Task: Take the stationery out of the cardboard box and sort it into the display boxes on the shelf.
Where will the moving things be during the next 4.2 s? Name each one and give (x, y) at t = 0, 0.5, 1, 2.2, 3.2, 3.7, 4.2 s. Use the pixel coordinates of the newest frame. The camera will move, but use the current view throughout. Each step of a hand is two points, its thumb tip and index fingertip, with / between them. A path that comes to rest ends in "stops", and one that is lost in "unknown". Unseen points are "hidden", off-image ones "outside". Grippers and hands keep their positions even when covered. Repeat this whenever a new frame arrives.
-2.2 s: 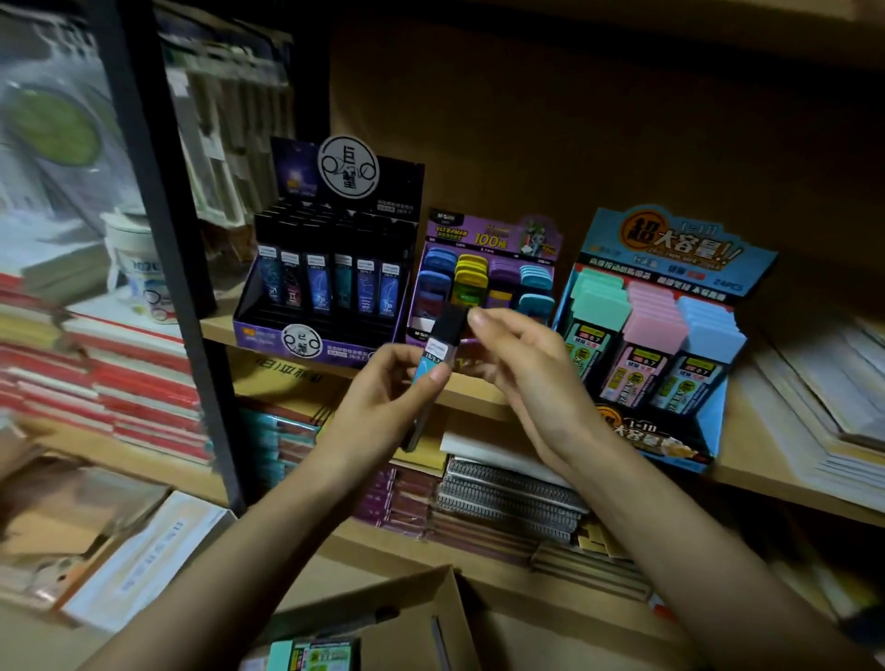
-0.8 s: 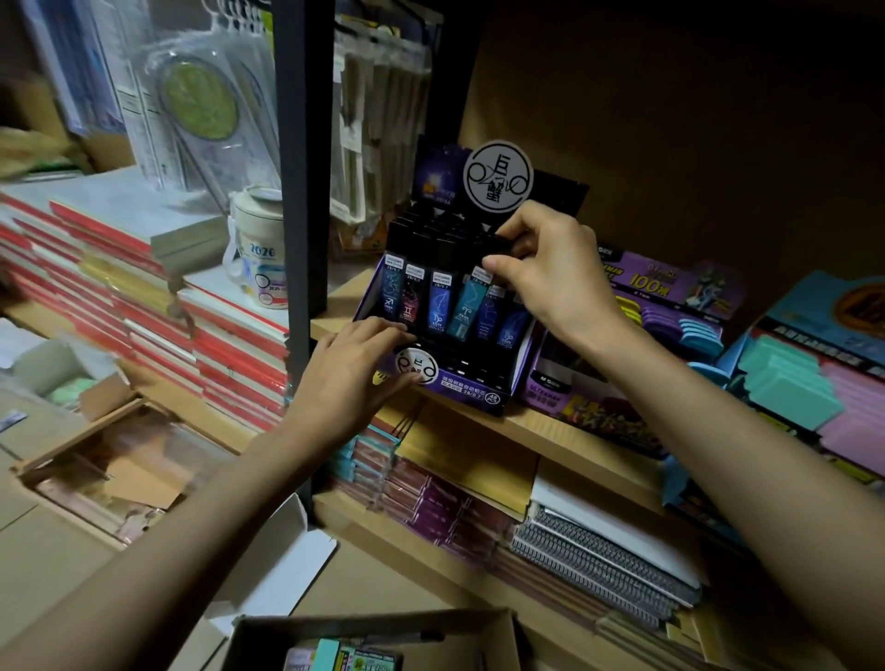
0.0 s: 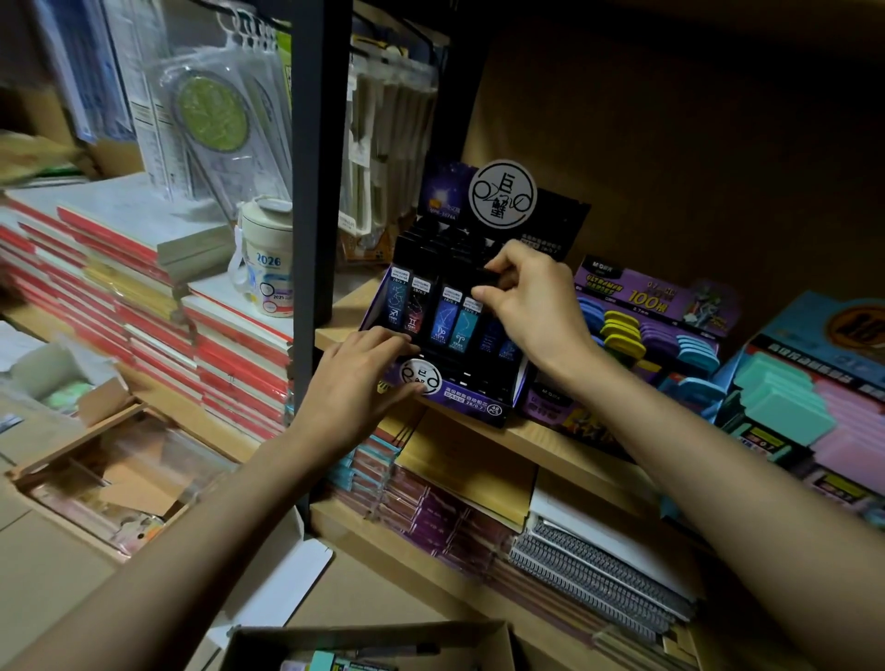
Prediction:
left hand: (425, 381)/(420, 343) (381, 444)/(393, 413) outside outside outside outside outside
right hand: (473, 287)/(482, 273) (467, 384)/(462, 347) outside outside outside outside outside

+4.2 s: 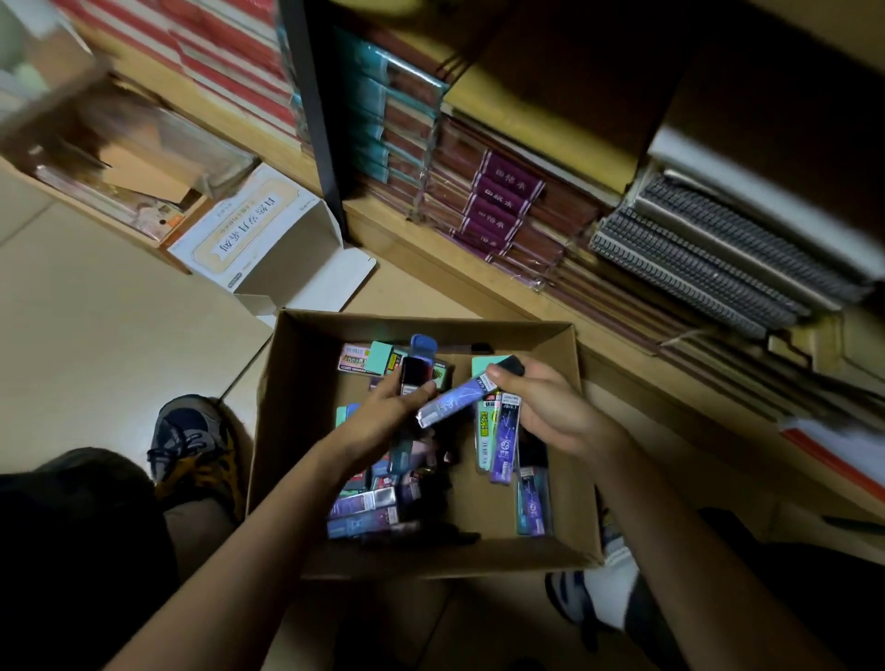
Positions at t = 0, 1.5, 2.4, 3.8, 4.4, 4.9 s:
blue-violet lead case with black cap: (466, 393) (606, 216) outside outside stops
purple lead case with black cap: (505, 440) (622, 118) hidden hidden outside outside
wide mint-capped lead case: (485, 415) (569, 78) outside outside outside outside
teal lead case with black cap: (411, 401) (471, 245) outside outside outside outside
clear lead case with blue cap: (420, 357) (491, 40) hidden hidden hidden hidden
left hand: (435, 384)/(439, 377) (586, 187)/(563, 148) unknown
right hand: (486, 370)/(479, 367) (696, 79)/(667, 96) outside unknown

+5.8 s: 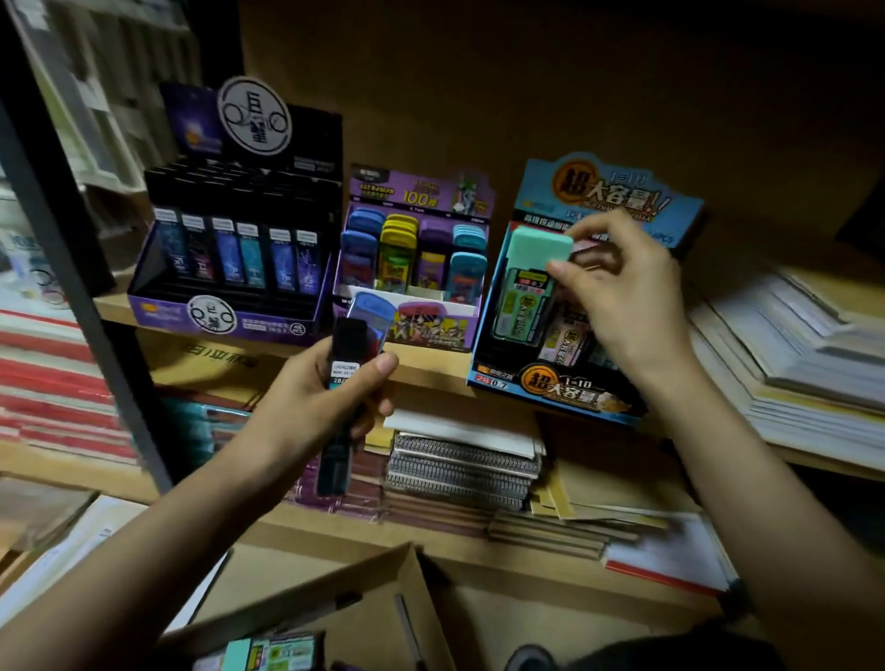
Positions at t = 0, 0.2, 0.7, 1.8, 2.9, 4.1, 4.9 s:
wide mint-capped lead case: (527, 286) (518, 293) (518, 302) stops
teal lead case with black cap: (340, 404) (342, 398) (350, 393) (273, 236) (192, 250) (174, 251) (174, 251)
clear lead case with blue cap: (368, 321) (356, 315) (350, 304) (51, 325) outside (368, 230) (368, 251)
left hand: (393, 358)/(387, 368) (382, 351)/(383, 356) (375, 350)/(384, 343) (11, 299)/(79, 321) outside (251, 321)/(234, 266) (198, 450)/(212, 427)
right hand: (547, 262)/(563, 237) (536, 269)/(550, 247) (546, 282)/(561, 263) (272, 157)/(275, 157) (135, 189)/(143, 174) (365, 187)/(361, 163) (328, 319)/(326, 300)

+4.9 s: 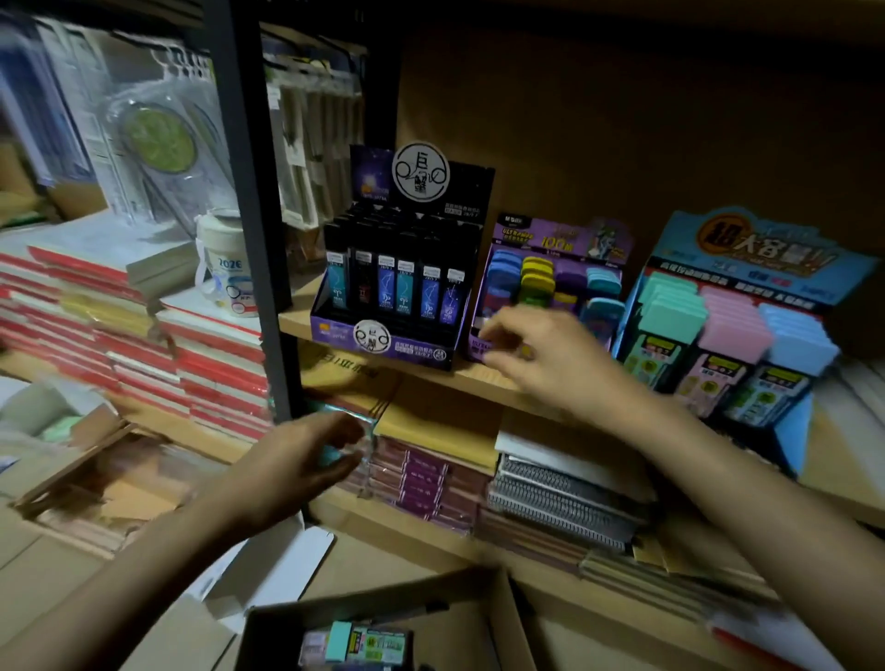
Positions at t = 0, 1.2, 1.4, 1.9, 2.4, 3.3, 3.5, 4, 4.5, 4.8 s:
dark blue lead case with black cap: hidden outside outside outside outside (407, 631) (422, 620) (442, 556) (475, 415) (448, 380)
violet lead case with black cap: hidden outside outside outside outside (394, 657) outside (436, 622) (343, 432) (324, 402)
bunch of blue-capped and mint-capped lead cases: hidden outside outside outside outside (366, 652) (372, 641) (383, 576) (294, 400) (273, 374)
left hand: (363, 455)/(374, 436) outside outside outside outside (405, 644)/(406, 631) (411, 627)/(416, 620) (447, 579)/(434, 561) (358, 392)/(350, 386) (332, 365)/(327, 360)
right hand: (479, 353)/(476, 336) outside outside/(376, 657) outside outside outside/(388, 656) (412, 657)/(397, 654) (446, 586)/(443, 584) (481, 427)/(476, 395) (459, 352)/(458, 348)

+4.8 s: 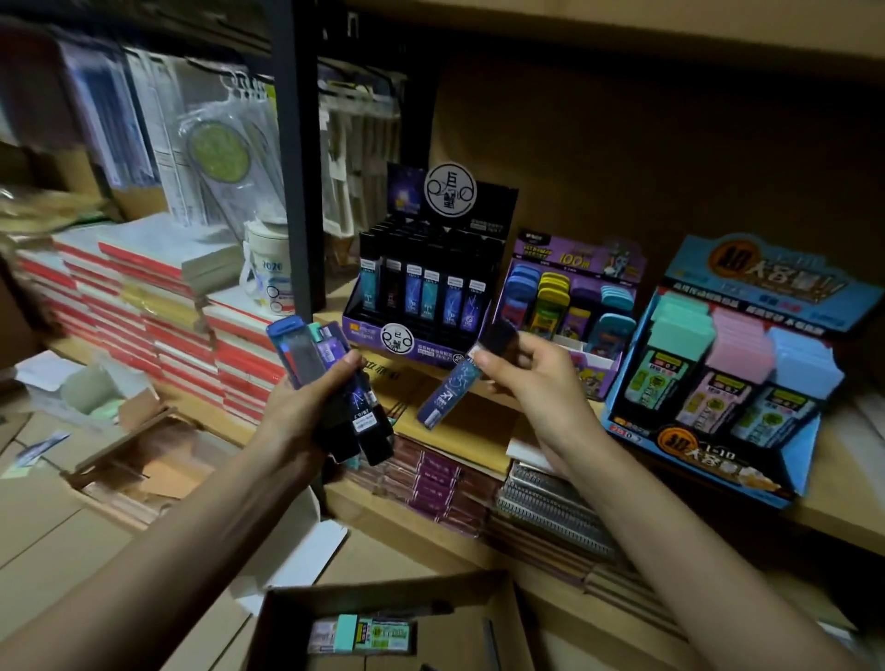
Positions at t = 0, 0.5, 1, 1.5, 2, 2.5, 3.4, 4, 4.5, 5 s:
dark blue lead case with black cap: (463, 376) (395, 275) (386, 284) stops
dark teal lead case with black cap: hidden hidden hidden hidden (333, 329) (426, 276) (426, 292) (407, 291) stops
violet lead case with black cap: (351, 390) (300, 369) (297, 365) (296, 362) (321, 372) (315, 368) (314, 358) (349, 324) (466, 319) (410, 273)
bunch of blue-capped and mint-capped lead cases: (307, 362) (252, 341) (248, 335) (246, 335) (269, 340) (263, 340) (260, 332) (274, 333) (302, 331) (295, 329)
left hand: (360, 357)/(355, 354) (303, 330)/(300, 326) (295, 324)/(298, 324) (293, 323)/(298, 323) (317, 328)/(318, 326) (308, 323)/(308, 323) (297, 309)/(300, 313) (309, 310)/(325, 316) (339, 321)/(341, 319) (331, 317)/(334, 316)
right hand: (474, 352)/(474, 349) (398, 248)/(406, 246) (387, 266)/(400, 261) (351, 308)/(354, 336) (360, 366)/(360, 364) (442, 240)/(441, 244) (407, 260)/(437, 279) (380, 353)/(378, 345) (491, 283)/(498, 304) (424, 223)/(433, 234)

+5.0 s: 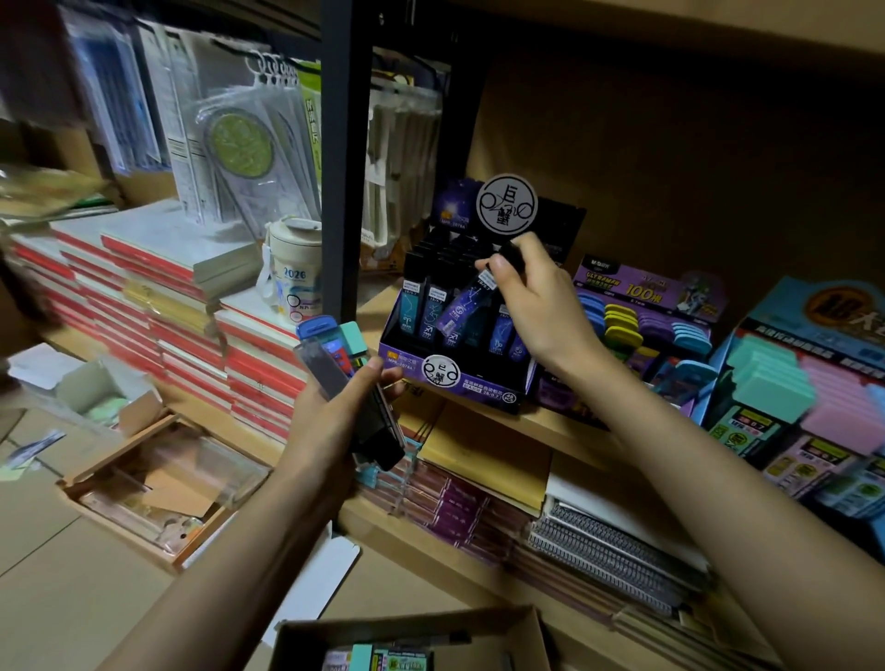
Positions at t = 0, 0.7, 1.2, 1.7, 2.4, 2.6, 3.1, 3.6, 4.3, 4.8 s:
violet lead case with black cap: (466, 304) (486, 313) (476, 327) stops
gray-blue lead case with black cap: hidden (334, 407) (329, 398) (370, 411) (496, 421) (518, 409) (555, 343) (506, 335) stops
bunch of blue-capped and mint-capped lead cases: (335, 365) (319, 368) (323, 363) (371, 374) (460, 430) (460, 427) (405, 411) (372, 413) (371, 415) (379, 415)
left hand: (378, 356)/(380, 353) (359, 353)/(361, 351) (362, 364)/(366, 360) (414, 373)/(421, 370) (478, 404)/(498, 402) (475, 402)/(490, 393) (417, 379)/(431, 368) (388, 380)/(400, 365) stops
right hand: (490, 252)/(496, 263) (503, 267)/(505, 268) (483, 290)/(498, 276) (446, 421)/(449, 441) (516, 449)/(512, 468) (543, 431)/(549, 437) (572, 308)/(587, 307) (517, 301)/(520, 296) (506, 297)/(512, 282) (500, 310)/(511, 284)

